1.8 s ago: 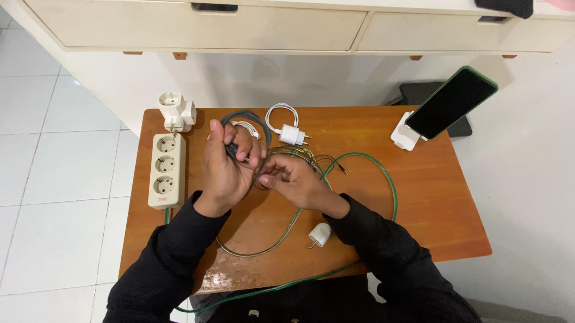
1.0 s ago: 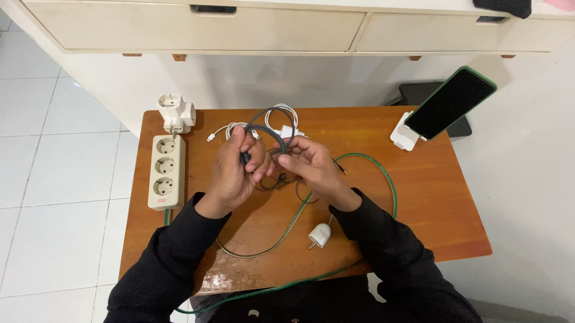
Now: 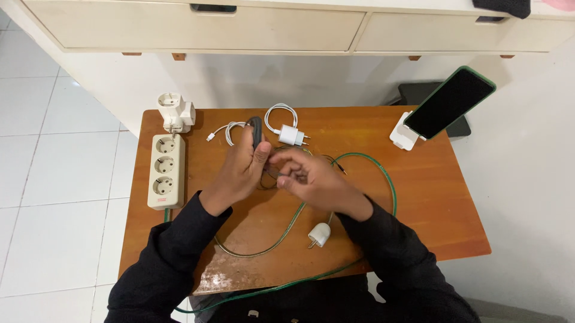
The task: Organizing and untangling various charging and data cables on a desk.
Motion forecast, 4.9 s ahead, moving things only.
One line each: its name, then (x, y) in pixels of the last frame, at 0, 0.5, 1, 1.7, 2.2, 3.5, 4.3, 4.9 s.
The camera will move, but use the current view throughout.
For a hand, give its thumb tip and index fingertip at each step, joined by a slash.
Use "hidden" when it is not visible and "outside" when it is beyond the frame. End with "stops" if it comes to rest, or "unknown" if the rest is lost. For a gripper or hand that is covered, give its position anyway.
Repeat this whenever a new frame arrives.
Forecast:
gray braided cable: (258, 139) (275, 150) (274, 158) (269, 150) (274, 158) (275, 162) (283, 179) (285, 172)
left hand: (266, 143)/(260, 144) (272, 151)/(276, 160) (269, 148)/(282, 158) (245, 128)/(258, 150) (259, 135)/(264, 156) (261, 131)/(266, 157) (272, 155)/(279, 173) (286, 166)/(293, 161)
right hand: (280, 180)/(272, 167) (297, 152)/(287, 152) (288, 149)/(290, 136) (283, 165)/(273, 150) (291, 153)/(291, 124) (278, 163)/(280, 156) (294, 156)/(284, 157) (321, 121)/(319, 117)

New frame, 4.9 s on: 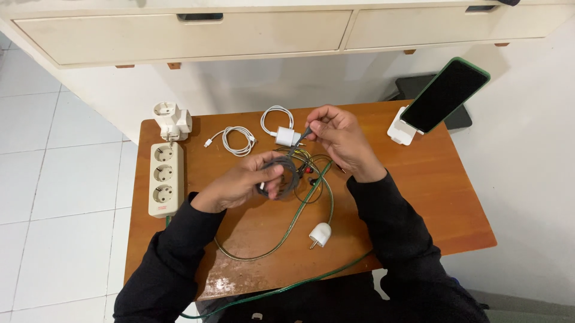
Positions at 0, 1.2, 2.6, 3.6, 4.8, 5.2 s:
gray braided cable: (280, 175) (277, 160) (274, 162) (263, 149) (278, 153) (281, 159)
left hand: (281, 169)/(288, 163) (263, 143)/(273, 151) (259, 140)/(260, 149) (252, 134)/(253, 126) (270, 151)/(270, 126) (269, 151)/(271, 132)
right hand: (314, 123)/(312, 119) (283, 156)/(294, 150) (273, 165)/(270, 160) (289, 140)/(273, 148) (292, 144)/(279, 139) (286, 149)/(276, 140)

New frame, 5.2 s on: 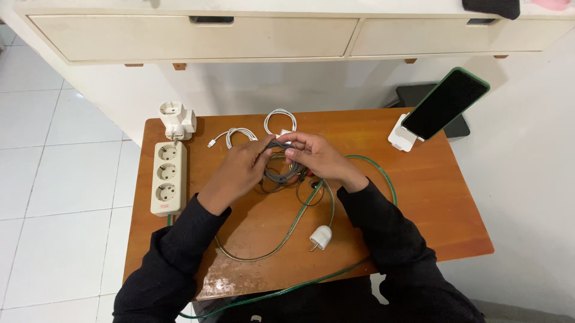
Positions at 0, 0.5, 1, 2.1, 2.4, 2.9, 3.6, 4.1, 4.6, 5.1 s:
gray braided cable: (282, 161) (346, 128) (341, 128) stops
yellow and gray earphones with red tips: (298, 166) (298, 166) (298, 166) (298, 166) (300, 164) (305, 171) (325, 124) (310, 124) (305, 124) (302, 130)
black earphones: (293, 185) (293, 185) (293, 185) (293, 185) (309, 184) (326, 205) (290, 204) stops
green power cord with white plug: (295, 223) (295, 223) (295, 223) (295, 223) (293, 225) (308, 232) (300, 233) stops
left hand: (272, 152)/(273, 134) (262, 153)/(259, 135) (252, 149)/(249, 133) (258, 167)/(261, 152) (289, 169)/(291, 156) (295, 167)/(289, 158) (305, 111)/(304, 107) (301, 114)/(297, 108) (299, 119)/(297, 105) (297, 118)/(296, 106)
right hand: (288, 151)/(278, 141) (351, 116)/(348, 111) (351, 118)/(355, 109) (314, 177)/(308, 172) (320, 199)/(315, 195) (324, 221)/(329, 211) (334, 180)/(336, 177) (320, 132)/(317, 124) (326, 124)/(331, 108) (322, 135)/(315, 132)

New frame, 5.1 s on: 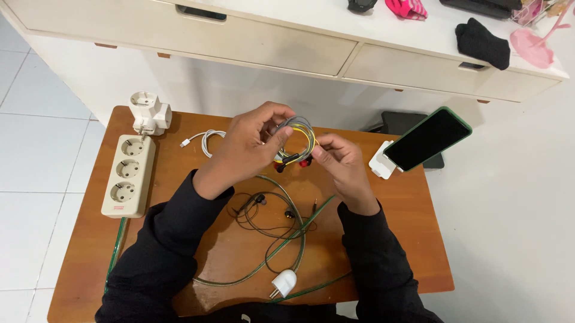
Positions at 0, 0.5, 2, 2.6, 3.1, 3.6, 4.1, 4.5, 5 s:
yellow and gray earphones with red tips: (295, 142) (304, 140) (308, 135) (298, 153) (294, 150) (315, 128) (302, 144) (322, 151) (331, 148)
left hand: (292, 129)/(292, 116) (303, 144)/(299, 115) (290, 128)/(299, 128) (294, 134)/(298, 123) (287, 126)/(288, 125) (241, 90)/(241, 85) (242, 90)/(237, 71) (281, 129)/(278, 104) (295, 160)/(300, 134)
right hand: (314, 149)/(307, 144) (322, 145)/(315, 141) (319, 139)/(325, 115) (314, 149)/(312, 141) (330, 147)/(326, 145) (407, 143)/(400, 131) (330, 169)/(326, 159) (357, 148)/(332, 150) (394, 141)/(361, 147)

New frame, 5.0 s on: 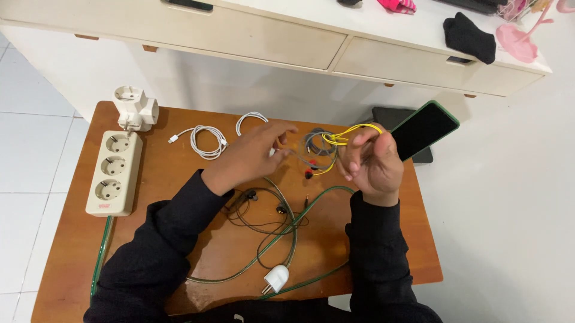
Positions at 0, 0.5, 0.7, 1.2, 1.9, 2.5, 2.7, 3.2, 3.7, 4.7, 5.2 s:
yellow and gray earphones with red tips: (325, 145) (322, 143) (302, 109) (282, 137) (306, 137) (263, 124) (293, 113) (310, 147) (321, 81) (304, 160) (289, 134)
left hand: (290, 157)/(295, 130) (258, 106)/(263, 98) (174, 63)/(173, 54) (205, 68)/(193, 43) (151, 49)/(166, 36) (107, 47)/(75, 19) (138, 56)/(104, 18) (251, 165)/(256, 163) (150, 63)/(161, 87) (306, 173)/(313, 136) (273, 136)/(276, 133)
right hand: (389, 138)/(356, 144) (400, 130)/(371, 139) (416, 117)/(395, 126) (344, 163)/(334, 169) (463, 144)/(437, 158) (378, 170)/(365, 175) (428, 168)/(426, 170) (430, 135)/(422, 120) (460, 110)/(462, 101) (321, 166)/(315, 168) (395, 140)/(395, 141)

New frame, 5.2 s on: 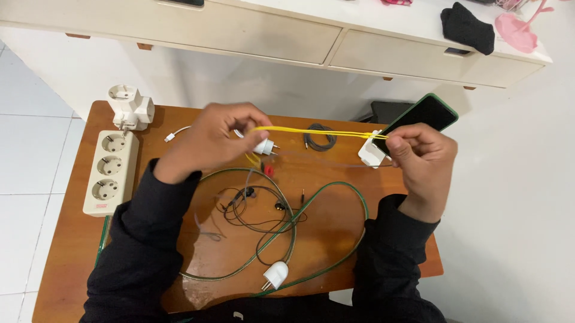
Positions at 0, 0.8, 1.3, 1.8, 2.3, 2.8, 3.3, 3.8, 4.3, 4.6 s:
yellow and gray earphones with red tips: (283, 133) (283, 113) (311, 123) (318, 158) (304, 154) (326, 158) (326, 163) (337, 160) (351, 161) (353, 161)
left hand: (267, 135)/(270, 132) (226, 103)/(228, 102) (231, 133)/(233, 134) (243, 151)/(251, 136) (300, 161)/(310, 167) (303, 180)/(317, 178) (313, 176)/(320, 186) (297, 181)/(300, 189) (286, 183)/(288, 190) (284, 173)/(286, 184)
right hand: (391, 137)/(391, 138) (412, 118)/(412, 124) (453, 111)/(450, 114) (392, 123)/(393, 122) (331, 141)/(336, 132) (373, 122)/(375, 117) (372, 123)/(373, 118) (456, 110)/(451, 111) (515, 113)/(501, 118) (508, 113)/(499, 117)

